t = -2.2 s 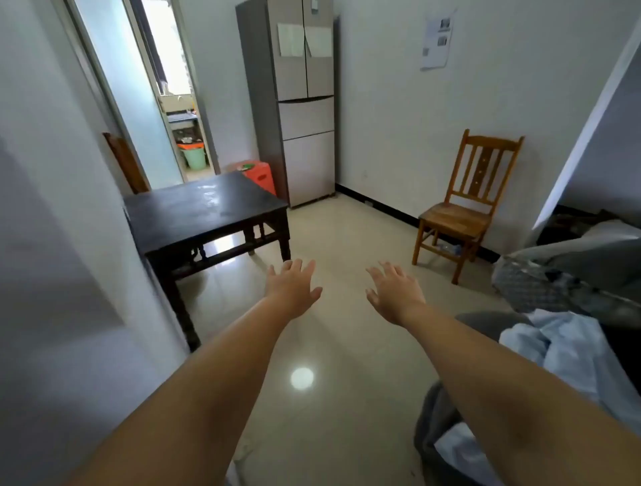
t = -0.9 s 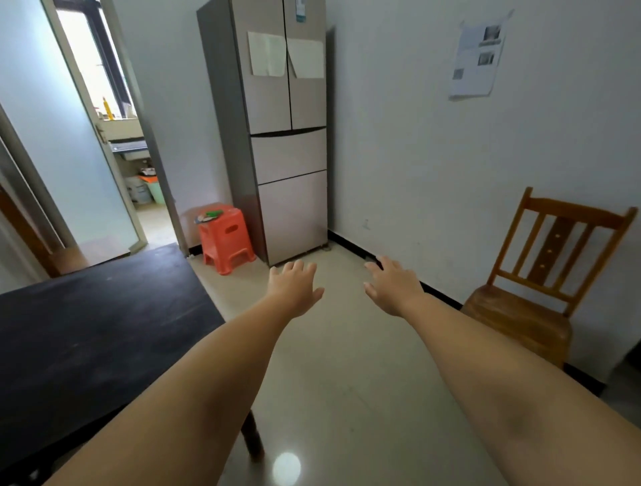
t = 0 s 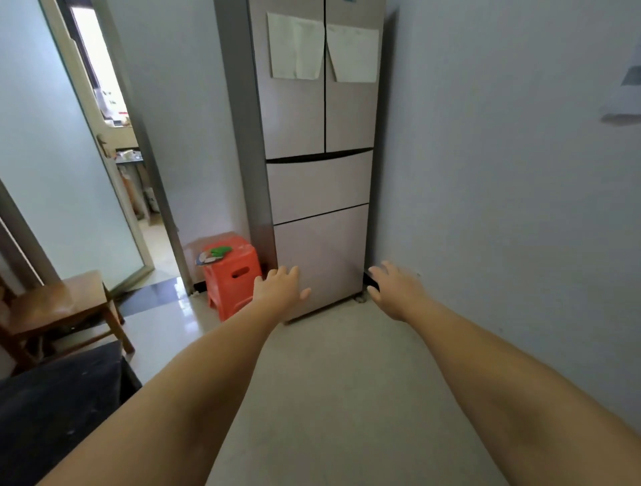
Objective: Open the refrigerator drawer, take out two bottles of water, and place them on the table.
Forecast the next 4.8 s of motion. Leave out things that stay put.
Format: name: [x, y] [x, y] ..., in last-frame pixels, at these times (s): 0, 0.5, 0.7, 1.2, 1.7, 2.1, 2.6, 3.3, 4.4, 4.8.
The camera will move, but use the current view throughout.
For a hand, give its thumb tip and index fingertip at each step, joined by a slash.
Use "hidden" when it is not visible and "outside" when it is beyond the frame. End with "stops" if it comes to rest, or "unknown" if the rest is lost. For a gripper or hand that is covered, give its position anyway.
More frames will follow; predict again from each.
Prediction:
refrigerator middle door: [320, 186] [320, 186] [320, 186] [320, 186] [322, 187] [327, 192] [352, 209] [403, 211] [401, 202] [401, 202]
left hand: [309, 289]/[296, 272] [302, 226]/[293, 219] [300, 204]/[290, 198] [284, 185]/[273, 182] [276, 180]/[267, 181] [285, 183]/[277, 183] [324, 182]/[327, 173] [413, 173]/[430, 162] [369, 179]/[372, 180] [318, 188]/[318, 187]
right hand: [369, 284]/[372, 267] [340, 222]/[341, 213] [335, 196]/[336, 189] [302, 179]/[304, 174] [290, 172]/[291, 164] [297, 171]/[297, 167] [354, 162]/[354, 165] [446, 178]/[443, 164] [399, 175]/[397, 176] [344, 182]/[343, 186]

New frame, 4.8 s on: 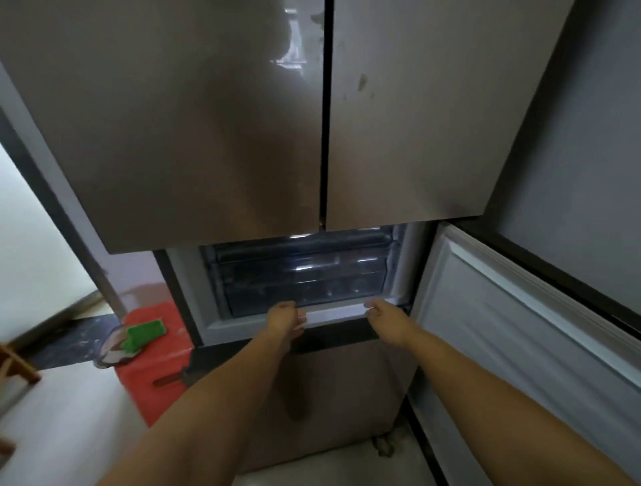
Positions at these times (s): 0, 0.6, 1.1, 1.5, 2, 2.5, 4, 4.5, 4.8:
clear plastic refrigerator drawer: [303, 282] [307, 279] [318, 300] [335, 346] [317, 356] stops
blue-label water bottle: hidden hidden [312, 359] [312, 359] [312, 359] [312, 359] [319, 335] [375, 356] [422, 433]
red-label water bottle: hidden hidden hidden [347, 298] [347, 298] [347, 298] [396, 287] [487, 362] [556, 461]
left hand: [297, 311]/[301, 305] [255, 272]/[259, 263] [258, 315]/[265, 307] [260, 389]/[259, 376] [290, 407]/[301, 408] [334, 340]/[335, 340] [319, 355]/[321, 343] [404, 354]/[393, 348] [455, 440]/[438, 409]
right hand: [371, 310]/[368, 310] [346, 260]/[343, 259] [360, 301]/[356, 291] [386, 364]/[378, 353] [398, 378]/[387, 374] [383, 310]/[380, 321] [393, 260]/[383, 272] [469, 332]/[465, 335] [514, 434]/[556, 415]

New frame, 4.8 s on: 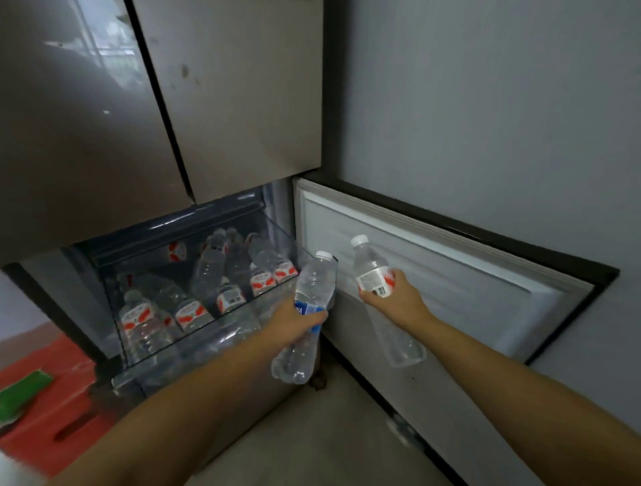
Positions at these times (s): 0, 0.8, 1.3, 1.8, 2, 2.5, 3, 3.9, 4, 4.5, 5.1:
blue-label water bottle: [306, 318] [470, 411] outside hidden hidden hidden hidden hidden hidden hidden hidden
red-label water bottle: [386, 301] outside hidden hidden hidden hidden hidden hidden hidden hidden hidden
left hand: [327, 312]/[316, 301] [498, 444]/[484, 407] outside unknown
right hand: [358, 293]/[380, 275] outside unknown

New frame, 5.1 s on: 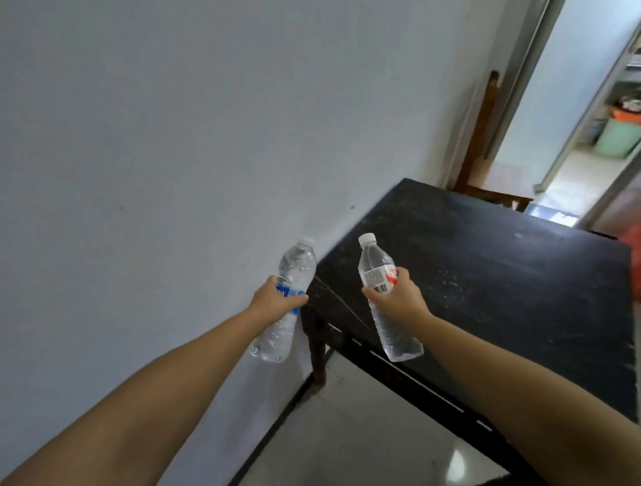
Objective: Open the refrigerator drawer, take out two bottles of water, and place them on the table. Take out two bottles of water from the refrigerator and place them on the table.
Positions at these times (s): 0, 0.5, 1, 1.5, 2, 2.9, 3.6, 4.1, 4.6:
blue-label water bottle: [286, 301] [361, 239] [403, 185] [418, 174] [416, 176] [418, 175] [418, 175] hidden hidden
red-label water bottle: [388, 298] [438, 259] [460, 193] [460, 181] [459, 184] [461, 186] [461, 186] hidden hidden
left hand: [308, 296]/[287, 284] [379, 243]/[367, 233] [413, 193]/[402, 185] [425, 183]/[417, 175] [417, 188]/[402, 179] [372, 196]/[364, 190] [280, 257]/[274, 252] [220, 363]/[202, 363] outside
right hand: [364, 289]/[388, 273] [419, 246]/[443, 243] [448, 190]/[469, 183] [447, 180]/[470, 175] [449, 187]/[476, 184] [412, 199]/[414, 200] [315, 232]/[318, 235] [254, 299]/[254, 294] outside

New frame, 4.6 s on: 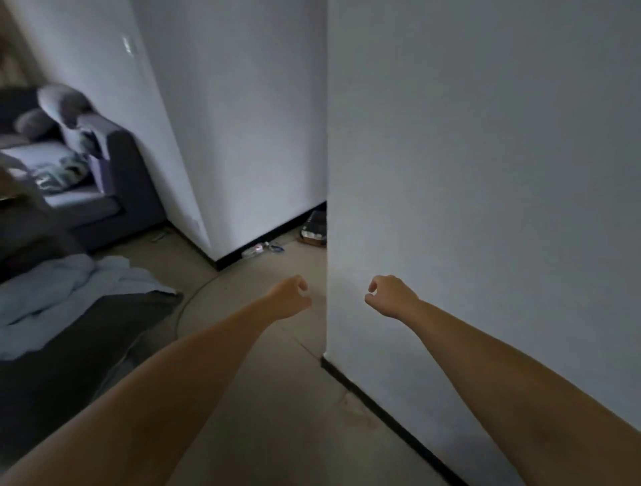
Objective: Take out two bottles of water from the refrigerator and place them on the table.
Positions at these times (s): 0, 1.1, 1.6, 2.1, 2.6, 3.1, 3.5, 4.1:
left hand: [309, 298]/[307, 292] outside outside unknown
right hand: [369, 294]/[374, 293] outside outside unknown

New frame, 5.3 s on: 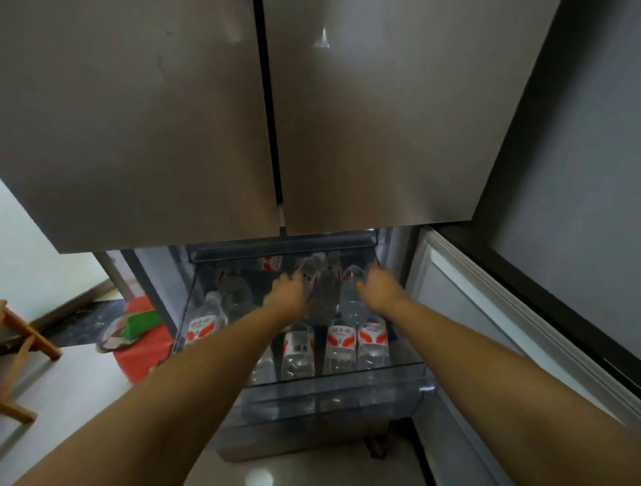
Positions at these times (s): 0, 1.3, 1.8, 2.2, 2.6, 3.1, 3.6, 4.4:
red-label water bottle: [304, 281] [319, 310] [363, 354] outside outside hidden hidden hidden
red-label water bottle: [353, 293] [382, 311] [440, 380] outside outside hidden hidden hidden
left hand: [313, 297]/[300, 276] [354, 306]/[338, 284] [395, 334]/[383, 331] outside/[392, 476] outside unknown
right hand: [357, 277]/[362, 279] [358, 283]/[369, 295] [425, 334]/[413, 338] outside outside unknown

